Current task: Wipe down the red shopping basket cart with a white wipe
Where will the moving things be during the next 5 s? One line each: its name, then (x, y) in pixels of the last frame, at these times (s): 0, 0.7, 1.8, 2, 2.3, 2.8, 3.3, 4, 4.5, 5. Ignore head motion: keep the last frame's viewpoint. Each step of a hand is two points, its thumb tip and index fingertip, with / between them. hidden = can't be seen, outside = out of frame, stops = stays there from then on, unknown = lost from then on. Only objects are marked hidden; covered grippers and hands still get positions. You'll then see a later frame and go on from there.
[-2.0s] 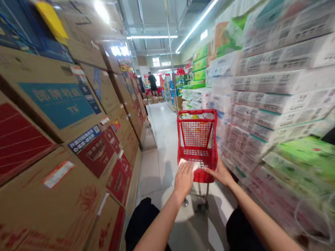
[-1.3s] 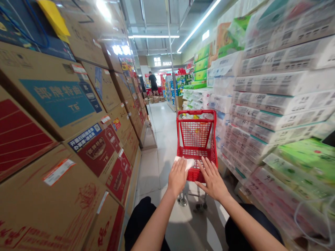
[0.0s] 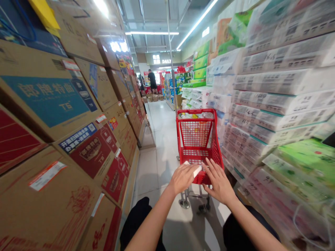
white wipe: (194, 169) (192, 165) (202, 168) (200, 166) (193, 157) (190, 153) (203, 167) (201, 164) (196, 159) (204, 169)
left hand: (194, 174)/(200, 166) (192, 173)/(196, 165) (203, 178)/(206, 169) (194, 173)/(201, 165) (188, 166)/(195, 157) (188, 159)/(193, 153) (208, 181)/(210, 171) (205, 174)/(208, 169) (192, 166)/(199, 159) (205, 181)/(211, 173)
right hand: (206, 182)/(204, 164) (209, 181)/(206, 164) (205, 180)/(209, 162) (211, 180)/(212, 162) (208, 180)/(210, 161) (210, 182)/(210, 163) (211, 180)/(215, 162) (209, 183)/(209, 164) (209, 186)/(209, 167) (211, 184)/(212, 165)

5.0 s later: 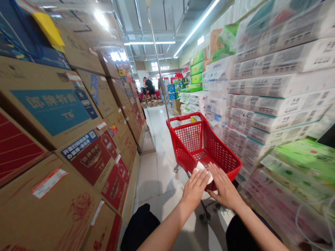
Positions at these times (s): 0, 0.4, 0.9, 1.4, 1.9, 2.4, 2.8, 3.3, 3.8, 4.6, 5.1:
red shopping basket cart: (201, 152) (201, 151) (198, 152) (193, 153) (191, 153) (192, 152) (193, 152) (193, 152) (192, 150) (187, 151) (186, 149)
white wipe: (203, 172) (193, 156) (195, 160) (199, 166) (200, 167) (193, 162) (177, 150) (183, 152) (198, 164) (177, 156) (184, 169)
left hand: (204, 184)/(210, 176) (190, 162)/(195, 155) (194, 168)/(199, 162) (192, 172)/(201, 164) (198, 179)/(205, 169) (191, 172)/(198, 161) (176, 157)/(182, 149) (179, 160)/(185, 152) (195, 175)/(203, 164) (175, 164)/(179, 153) (181, 181)/(187, 170)
right hand: (210, 187)/(210, 168) (210, 187)/(209, 166) (211, 186)/(215, 166) (212, 189)/(214, 170) (208, 186)/(212, 167) (205, 183)/(211, 165) (206, 182)/(207, 164) (214, 185)/(214, 165) (206, 183)/(210, 164) (193, 177)/(196, 159) (195, 175)/(195, 157)

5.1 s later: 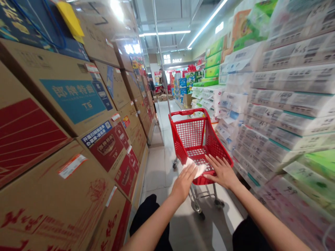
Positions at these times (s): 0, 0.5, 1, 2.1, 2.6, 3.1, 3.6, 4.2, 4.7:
red shopping basket cart: (198, 146) (199, 144) (206, 144) (204, 147) (201, 147) stops
white wipe: (195, 167) (189, 164) (199, 165) (193, 168) (195, 168) (191, 167) (209, 166) (214, 169) (204, 172)
left hand: (190, 179)/(198, 169) (186, 176)/(193, 165) (200, 172)/(206, 163) (190, 174)/(195, 167) (200, 178)/(205, 168) (197, 174)/(200, 166) (203, 175)/(201, 153) (211, 186)/(202, 160) (205, 184)/(199, 159)
right hand: (206, 175)/(207, 156) (199, 174)/(199, 157) (204, 177)/(207, 156) (207, 184)/(207, 162) (203, 182)/(203, 160) (201, 183)/(200, 161) (205, 179)/(204, 161) (210, 175)/(208, 166) (205, 179)/(198, 167)

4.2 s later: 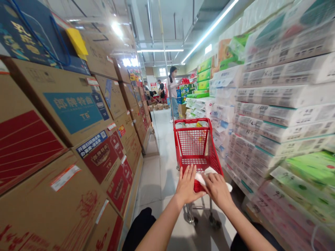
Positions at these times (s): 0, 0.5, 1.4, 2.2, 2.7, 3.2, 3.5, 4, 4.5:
red shopping basket cart: (197, 154) (195, 154) (192, 156) (192, 155) (191, 154) (188, 156) stops
white wipe: (208, 176) (199, 179) (206, 175) (209, 176) (205, 177) (182, 182) (193, 167) (195, 165) (195, 165)
left hand: (205, 193)/(197, 167) (200, 192)/(193, 167) (192, 191)/(189, 167) (194, 191)/(192, 167) (191, 189)/(189, 167) (173, 174)/(166, 160) (185, 179)/(176, 163) (191, 190)/(179, 164) (191, 189)/(181, 164)
right hand: (205, 182)/(202, 173) (200, 186)/(192, 174) (212, 185)/(204, 173) (212, 185)/(204, 174) (212, 181)/(205, 176) (193, 190)/(181, 183) (196, 176)/(187, 167) (202, 175)/(193, 165) (201, 173)/(192, 165)

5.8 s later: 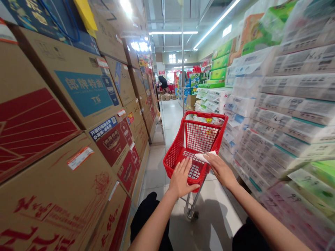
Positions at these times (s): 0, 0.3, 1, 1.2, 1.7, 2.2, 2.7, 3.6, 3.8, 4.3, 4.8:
red shopping basket cart: (195, 150) (195, 150) (196, 150) (197, 150) (197, 147) (197, 145) (197, 146) (198, 150) (200, 149) (203, 151) (205, 151)
white wipe: (206, 157) (198, 175) (201, 176) (206, 173) (213, 166) (211, 167) (223, 166) (230, 169) (232, 163) (234, 162) (225, 158)
left hand: (199, 187)/(192, 160) (199, 186)/(192, 160) (199, 181)/(192, 159) (208, 179)/(199, 158) (190, 170)/(189, 155) (205, 178)/(201, 158) (221, 189)/(217, 164) (198, 165)/(198, 148) (201, 165)/(200, 147) (208, 169)/(214, 153) (203, 164)/(202, 146)
right hand: (212, 165)/(204, 156) (206, 185)/(195, 176) (203, 187)/(196, 175) (208, 181)/(202, 168) (216, 174)/(214, 162) (222, 177)/(214, 166) (221, 173)/(217, 161) (232, 180)/(226, 167) (236, 174)/(234, 161) (227, 169)/(226, 157) (218, 168)/(217, 154)

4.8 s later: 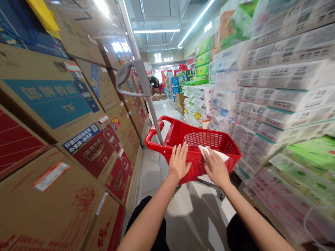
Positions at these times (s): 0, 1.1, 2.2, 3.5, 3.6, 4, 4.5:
white wipe: (212, 153) (200, 155) (195, 156) (190, 157) (192, 157) (187, 155) (207, 160)
left hand: (192, 163)/(189, 144) (187, 167)/(188, 149) (179, 165)/(184, 150) (170, 165)/(173, 148) (171, 165)/(174, 148) (171, 163)/(171, 146) (179, 164)/(180, 148)
right hand: (206, 164)/(204, 150) (205, 162)/(201, 147) (199, 161)/(194, 152) (194, 165)/(187, 154) (195, 165)/(188, 154) (190, 165)/(183, 154) (210, 169)/(203, 157)

